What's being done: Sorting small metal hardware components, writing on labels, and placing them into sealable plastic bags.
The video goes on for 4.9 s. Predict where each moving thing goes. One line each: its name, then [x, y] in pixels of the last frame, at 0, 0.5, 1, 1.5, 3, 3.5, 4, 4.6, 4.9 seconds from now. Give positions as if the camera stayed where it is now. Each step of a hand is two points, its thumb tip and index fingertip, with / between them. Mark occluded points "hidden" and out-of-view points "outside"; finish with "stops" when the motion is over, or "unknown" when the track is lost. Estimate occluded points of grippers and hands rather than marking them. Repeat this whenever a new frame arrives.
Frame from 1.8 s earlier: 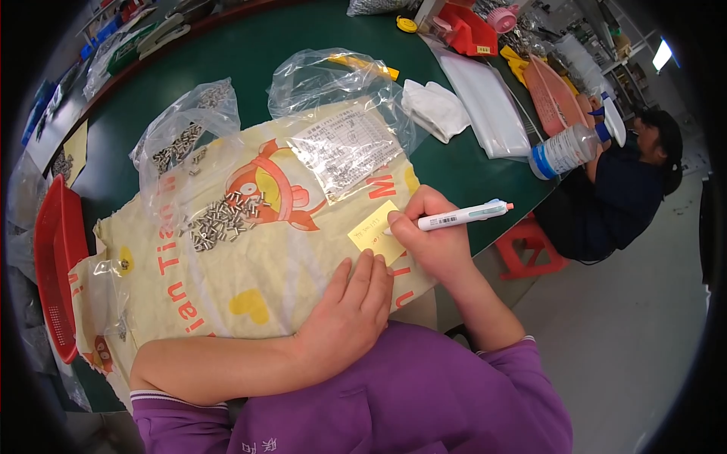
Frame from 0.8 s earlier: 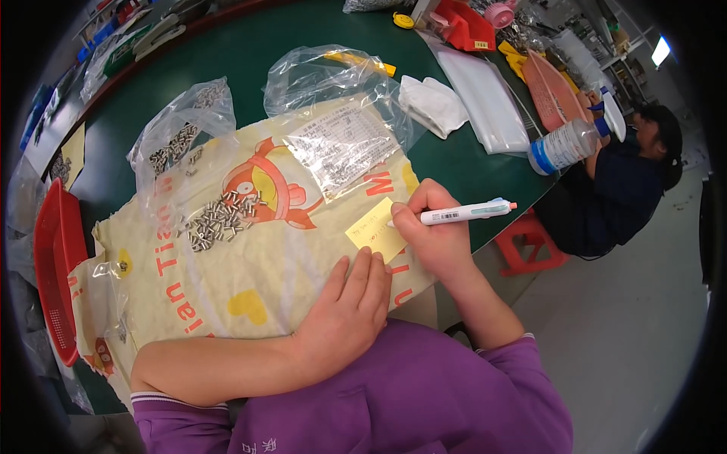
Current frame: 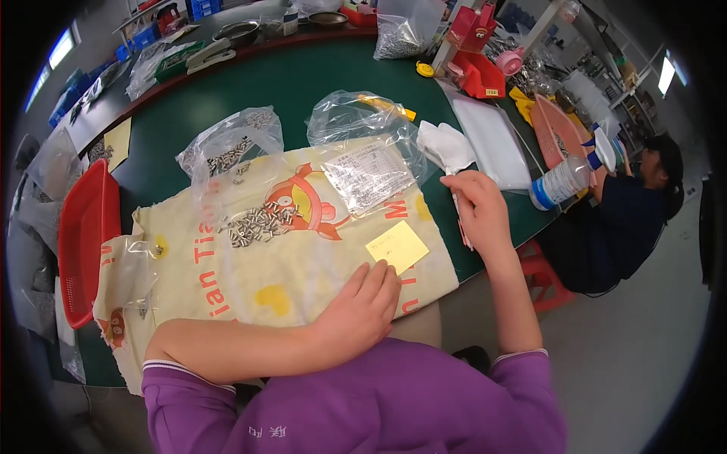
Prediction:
white pen: [461, 218] [453, 257] stops
yellow paper note: [396, 247] [395, 217] [176, 253] [123, 254] hidden [119, 275] [107, 285] [127, 298] [141, 320]
small zip bag with a few metal parts: [139, 276] [139, 276] [147, 252] [136, 289] [116, 295] [106, 265] [104, 265] [119, 284] [133, 313]
left hand: [385, 325]/[394, 280] [367, 348]/[368, 301] [173, 278]/[137, 252] [122, 282]/[118, 273] [90, 261]/[89, 245] [74, 260]/[76, 235] [64, 252]/[76, 242] [105, 252]/[101, 246] [119, 263]/[115, 265]
right hand: [457, 194]/[450, 181] [418, 204]/[414, 199] [194, 226]/[190, 225] [126, 248]/[126, 240] [122, 270]/[115, 260] [93, 219]/[85, 211] [114, 203]/[114, 191] [121, 233]/[121, 223] [128, 255]/[125, 250]

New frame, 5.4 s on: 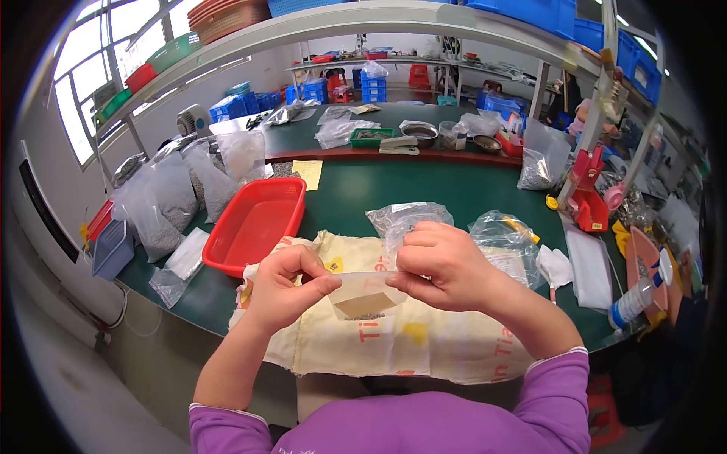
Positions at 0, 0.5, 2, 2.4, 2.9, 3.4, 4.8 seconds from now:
yellow paper note: [363, 304] [376, 291] [392, 149] [361, 173] [368, 135] [374, 107] hidden
small zip bag with a few metal parts: [365, 296] [376, 286] [391, 142] [362, 170] [368, 134] [374, 107] hidden
large clear bag of metal parts: [410, 219] [410, 219] [410, 219] [410, 219] [410, 219] [410, 219] [414, 198]
left hand: [337, 281]/[320, 284] [361, 263]/[358, 262] [352, 265]/[351, 267] [351, 268]/[350, 269] [352, 274]/[352, 275] [349, 271]/[349, 270] [374, 195]/[370, 201]
right hand: [394, 277]/[420, 273] [377, 266]/[384, 252] [399, 107]/[394, 117] [377, 144]/[371, 153] [373, 84]/[378, 93] [422, 131]/[422, 137] [456, 218]/[457, 198]

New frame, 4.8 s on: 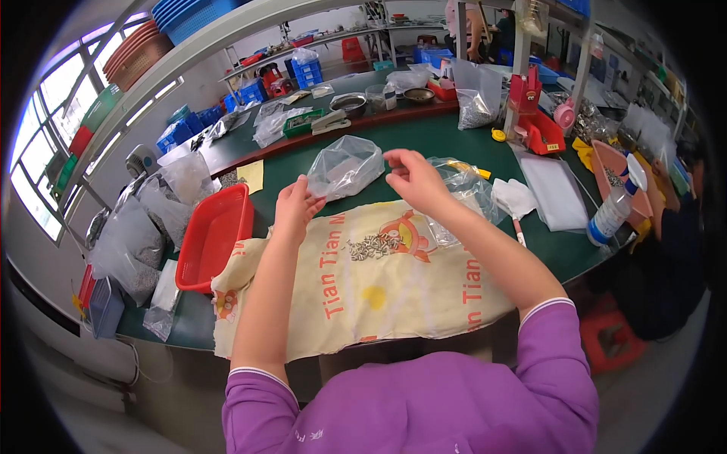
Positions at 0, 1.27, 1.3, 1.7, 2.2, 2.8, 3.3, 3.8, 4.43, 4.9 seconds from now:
large clear bag of metal parts: [344, 169] [352, 186] stops
pile of small metal parts: [375, 246] [357, 250] [357, 252] [360, 255] [365, 256] [366, 258] [365, 262] [360, 257] [373, 257] [384, 256]
left hand: [306, 178]/[307, 184] [306, 250]/[300, 246] [307, 250]/[300, 247] [309, 247]/[299, 244] [305, 257]/[295, 255] [316, 261]/[308, 260] [297, 281]/[291, 264] [305, 286]/[287, 261] [360, 324]/[347, 287] [345, 341]/[344, 315]
right hand: [391, 176]/[387, 157] [352, 260]/[353, 251] [352, 261]/[353, 252] [352, 264]/[355, 258] [357, 265]/[364, 261] [357, 272]/[367, 265] [349, 257]/[352, 251] [358, 269]/[364, 261] [385, 304]/[374, 287] [441, 302]/[431, 297]

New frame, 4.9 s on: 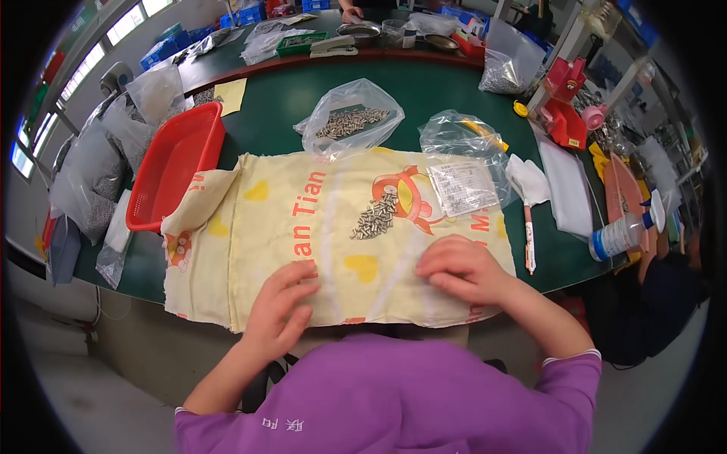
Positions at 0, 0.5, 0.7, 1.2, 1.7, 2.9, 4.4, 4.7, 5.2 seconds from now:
large clear bag of metal parts: [351, 120] [351, 120] [351, 120] [351, 120] [351, 120] [351, 120] [341, 108] [343, 87] [308, 163]
pile of small metal parts: [376, 216] [374, 226] [378, 241] [383, 313] [374, 333] [376, 336] hidden hidden hidden
left hand: [316, 317]/[317, 283] [379, 325]/[407, 332] [379, 321]/[406, 327] [369, 297]/[403, 299] [372, 307]/[401, 313] [369, 318]/[395, 322] [324, 83]/[327, 98] [310, 96]/[298, 85] [234, 141]/[247, 140]
right hand: [435, 284]/[424, 276] [359, 236]/[361, 231] [365, 249]/[366, 245] [374, 323]/[372, 318] [362, 309]/[346, 304] [368, 287]/[347, 335] [369, 79]/[368, 80] [358, 43]/[354, 47] [425, 89]/[427, 59]

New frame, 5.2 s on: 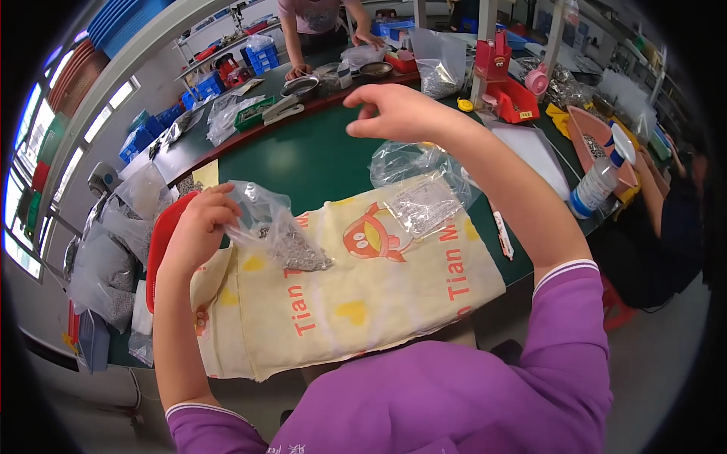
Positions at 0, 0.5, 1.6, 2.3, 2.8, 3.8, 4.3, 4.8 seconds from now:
large clear bag of metal parts: [276, 230] [246, 235] stops
clear bag with printed label: [420, 190] [393, 170] [408, 203] [421, 219] [403, 203] [398, 200] [417, 216] [428, 211]
left hand: [217, 225]/[227, 223] [381, 239]/[350, 204] [364, 181]/[365, 185] [406, 183]/[404, 175] [370, 164]/[387, 162] [333, 164]/[356, 181] [367, 195]/[342, 169] [399, 224]/[390, 221]
right hand: [353, 134]/[350, 104] [416, 144]/[419, 136] [473, 175]/[481, 166] [395, 178]/[383, 147] [418, 167]/[408, 145] [454, 148]/[450, 124] [458, 163]/[460, 162] [473, 121]/[470, 119]

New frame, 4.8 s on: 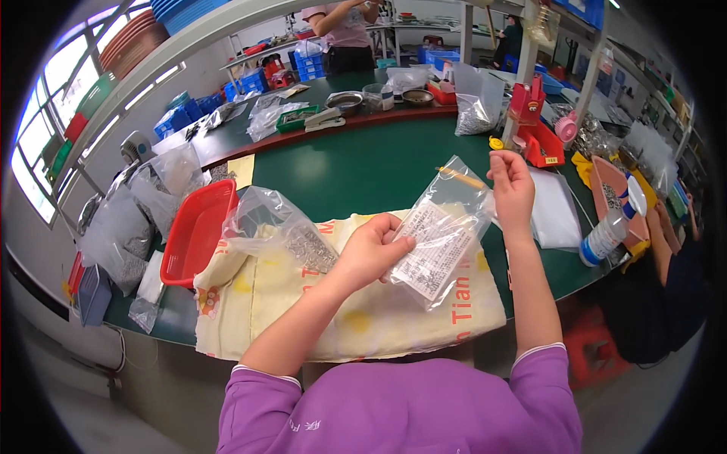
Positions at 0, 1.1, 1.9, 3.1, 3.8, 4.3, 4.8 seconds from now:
large clear bag of metal parts: [281, 229] [281, 229] [279, 238] [278, 249] [283, 249] [279, 264] [281, 302]
clear bag with printed label: [441, 235] [375, 215] [219, 136] [307, 238] [302, 244] hidden hidden
left hand: [412, 243]/[404, 240] [327, 181]/[351, 173] [250, 221]/[243, 207] [223, 193]/[220, 179] [254, 235]/[234, 222] [260, 223]/[254, 200] [274, 311]/[272, 300]
right hand: [492, 157]/[490, 156] [448, 235]/[440, 228] [253, 165]/[238, 139] [302, 242]/[294, 237] [304, 246]/[298, 241] [308, 201]/[314, 226] [294, 282]/[302, 278]

